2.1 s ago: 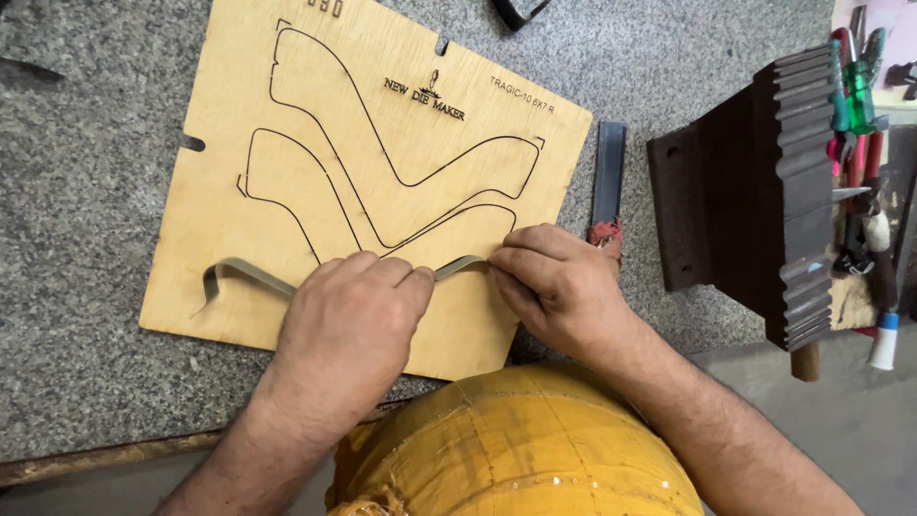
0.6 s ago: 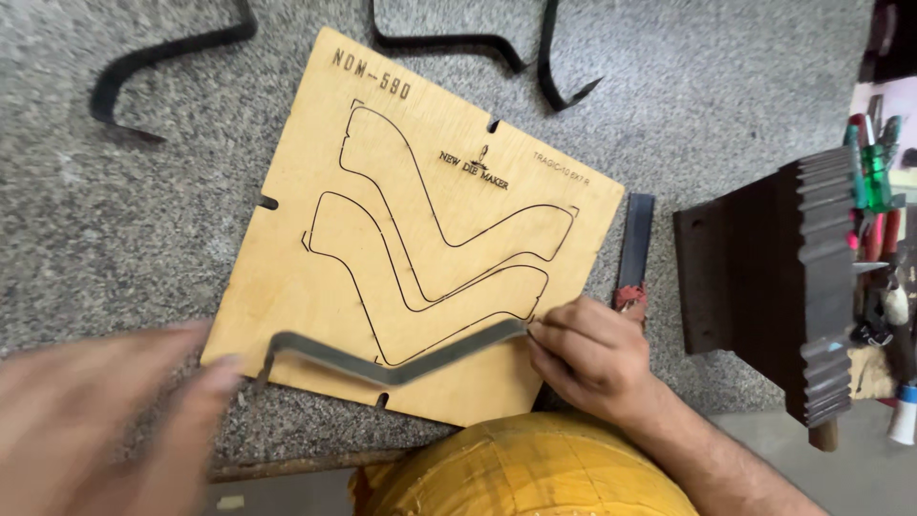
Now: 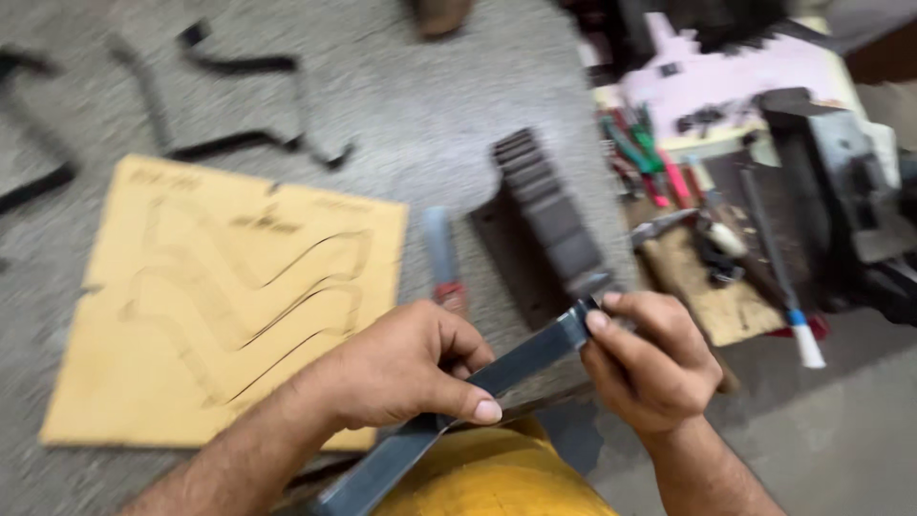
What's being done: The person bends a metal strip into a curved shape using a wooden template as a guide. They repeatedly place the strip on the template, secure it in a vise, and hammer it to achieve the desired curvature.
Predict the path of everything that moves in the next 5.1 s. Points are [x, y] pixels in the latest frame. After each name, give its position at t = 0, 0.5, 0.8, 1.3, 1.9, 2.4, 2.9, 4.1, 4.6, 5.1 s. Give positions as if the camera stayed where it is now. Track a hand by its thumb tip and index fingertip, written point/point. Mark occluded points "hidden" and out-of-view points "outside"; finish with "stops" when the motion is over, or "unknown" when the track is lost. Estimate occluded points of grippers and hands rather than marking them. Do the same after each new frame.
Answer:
bent steel strip: [437, 420] [756, 240] [811, 212] [804, 197] [803, 204] [808, 199] [804, 197] outside outside [209, 422]
left hand: [501, 417]/[503, 394] [775, 253]/[763, 244] [828, 210]/[827, 202] [812, 191]/[810, 191] [814, 187]/[823, 183] [816, 192]/[835, 180] [808, 190]/[833, 182] outside [521, 473]/[548, 470] [232, 483]/[211, 464]
right hand: [589, 324]/[602, 317] [897, 407]/outside [871, 427]/[878, 440] [909, 448]/[911, 461] outside outside/[916, 458] outside outside [678, 434]/[692, 422] [359, 365]/[345, 356]

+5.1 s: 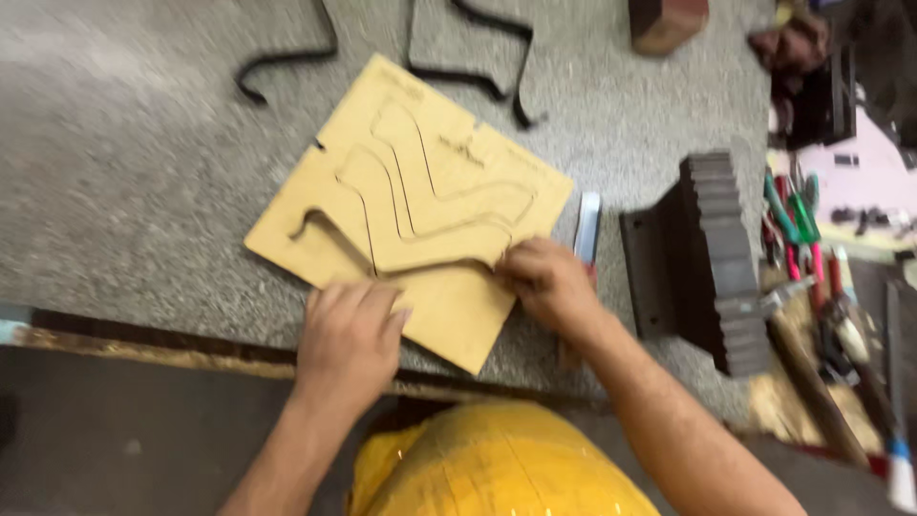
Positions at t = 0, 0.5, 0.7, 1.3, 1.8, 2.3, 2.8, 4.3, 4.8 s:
bent steel strip: [380, 272] [383, 270] [388, 276] [396, 271] [402, 262] [406, 265] [462, 244] [664, 263] [661, 264]
wooden-handled hammer: [805, 365] [805, 365] [805, 365] [805, 365] [805, 365] [805, 365] hidden [836, 308] outside
left hand: [404, 313]/[397, 291] [417, 270]/[430, 257] [426, 276]/[437, 257] [427, 270]/[441, 257] [441, 256]/[448, 243] [443, 277]/[455, 256] [507, 265]/[523, 239] [693, 280]/[723, 250] [691, 278]/[721, 248]
right hand: [503, 281]/[498, 266] [504, 261]/[496, 239] [504, 262]/[494, 237] [495, 264]/[495, 248] [497, 261]/[497, 243] [498, 260]/[498, 239] [585, 281]/[603, 250] [795, 339]/[823, 278] [851, 323]/[896, 263]

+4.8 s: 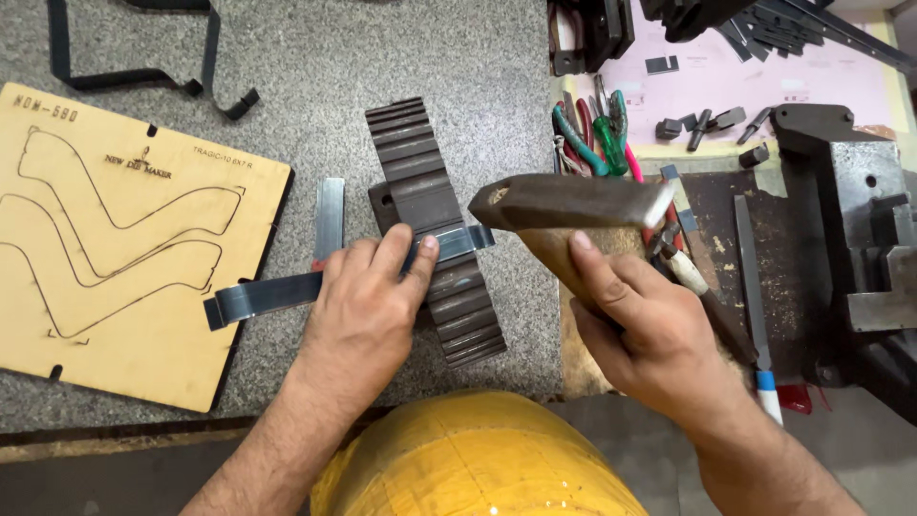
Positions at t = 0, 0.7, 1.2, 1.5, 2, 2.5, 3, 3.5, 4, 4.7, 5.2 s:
bent steel strip: [344, 278] [210, 318] [54, 343] [28, 334] [34, 325] [31, 316] [36, 314] outside [413, 365] [821, 231] [827, 229]
wooden-handled hammer: [595, 272] [603, 318] [434, 326] stops
left hand: [396, 283]/[428, 239] [283, 309]/[294, 266] [109, 329]/[122, 299] [82, 324]/[106, 293] [83, 323]/[103, 288] [50, 318]/[77, 281] [45, 324]/[61, 295] outside [499, 365]/[515, 331] [865, 228]/[872, 224] [854, 221]/[867, 218]
right hand: [577, 304]/[566, 230] [592, 325]/[615, 268] [586, 283]/[604, 261] [269, 333]/[268, 306] [180, 301]/[169, 266] [179, 292]/[174, 276] [183, 285]/[176, 273] [174, 320]/[150, 314] [699, 406]/[757, 387] [876, 505]/outside outside

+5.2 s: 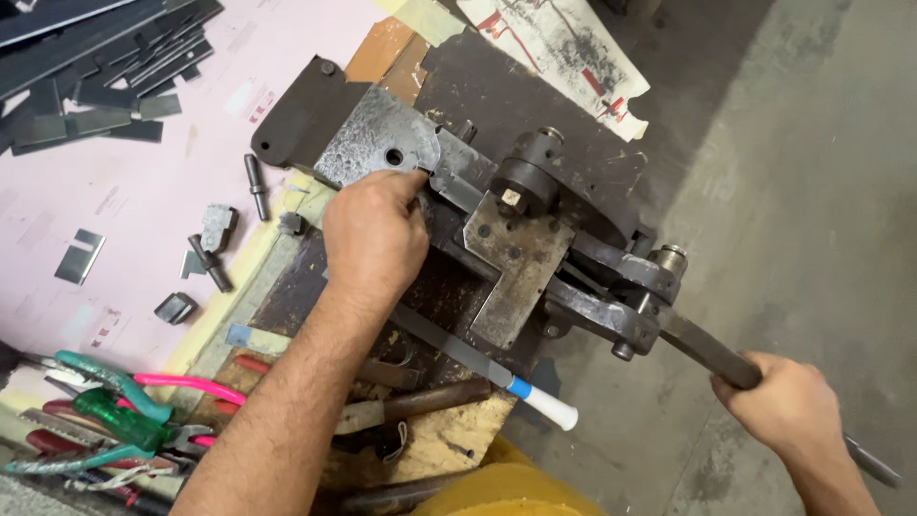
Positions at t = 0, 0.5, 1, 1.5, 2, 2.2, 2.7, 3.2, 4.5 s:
bent steel strip: [394, 244] [395, 241] [390, 254] [392, 352] outside outside outside outside outside
left hand: [409, 206]/[421, 182] [401, 211]/[422, 183] [398, 216]/[416, 188] [438, 276]/[426, 249] outside outside outside outside outside
right hand: [721, 384]/[733, 385] [746, 385]/[753, 373] [725, 389]/[730, 373] [678, 405]/[702, 367] outside outside outside outside outside

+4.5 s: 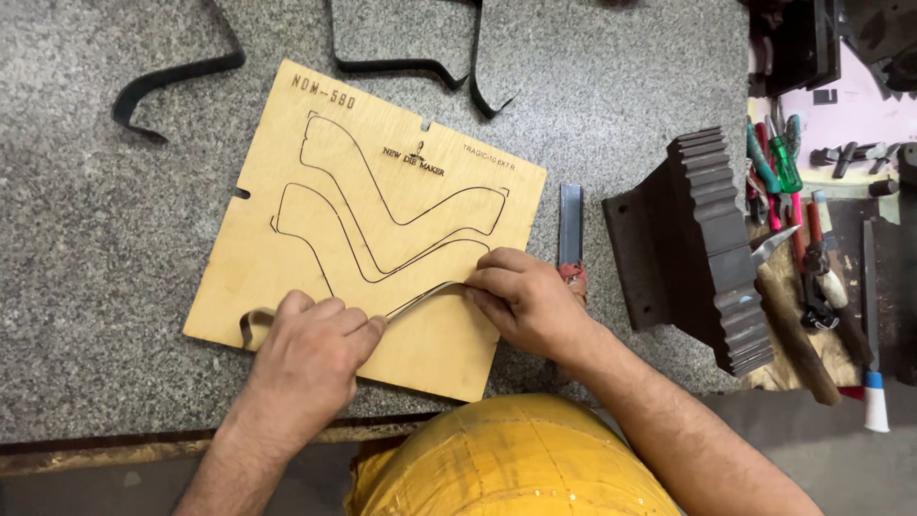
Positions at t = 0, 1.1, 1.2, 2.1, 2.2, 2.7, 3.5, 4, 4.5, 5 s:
bent steel strip: [375, 320] [354, 335] [358, 335] [378, 332] [379, 335] [382, 363] [371, 335] [372, 333] [366, 339] [362, 334]
left hand: [350, 341]/[378, 324] [331, 323]/[331, 303] [324, 313]/[328, 300] [360, 351]/[381, 334] [365, 354]/[384, 339] [365, 376]/[371, 380] [350, 349]/[374, 333] [350, 348]/[376, 332] [344, 339]/[362, 325] [319, 318]/[337, 314]
right hand: [470, 298]/[469, 285] [474, 295]/[472, 280] [476, 295]/[473, 280] [473, 306]/[464, 271] [464, 309]/[439, 290] [496, 358]/[447, 343] [488, 306]/[475, 289] [491, 302]/[475, 288] [485, 302]/[476, 287] [483, 295]/[473, 280]

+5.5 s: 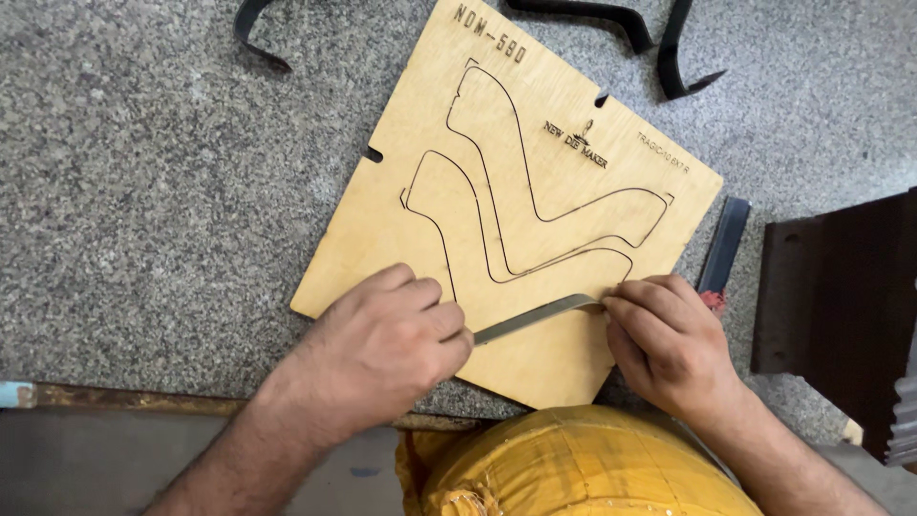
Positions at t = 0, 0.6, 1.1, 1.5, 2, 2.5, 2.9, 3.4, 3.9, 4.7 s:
bent steel strip: [464, 341] [470, 341] [695, 401] outside outside outside outside outside outside outside
left hand: [443, 354]/[441, 353] [442, 355]/[445, 354] [621, 399]/[701, 403] outside outside outside outside outside outside outside
right hand: [613, 317]/[608, 296] [614, 320]/[610, 296] outside outside [914, 515]/outside outside outside outside outside outside

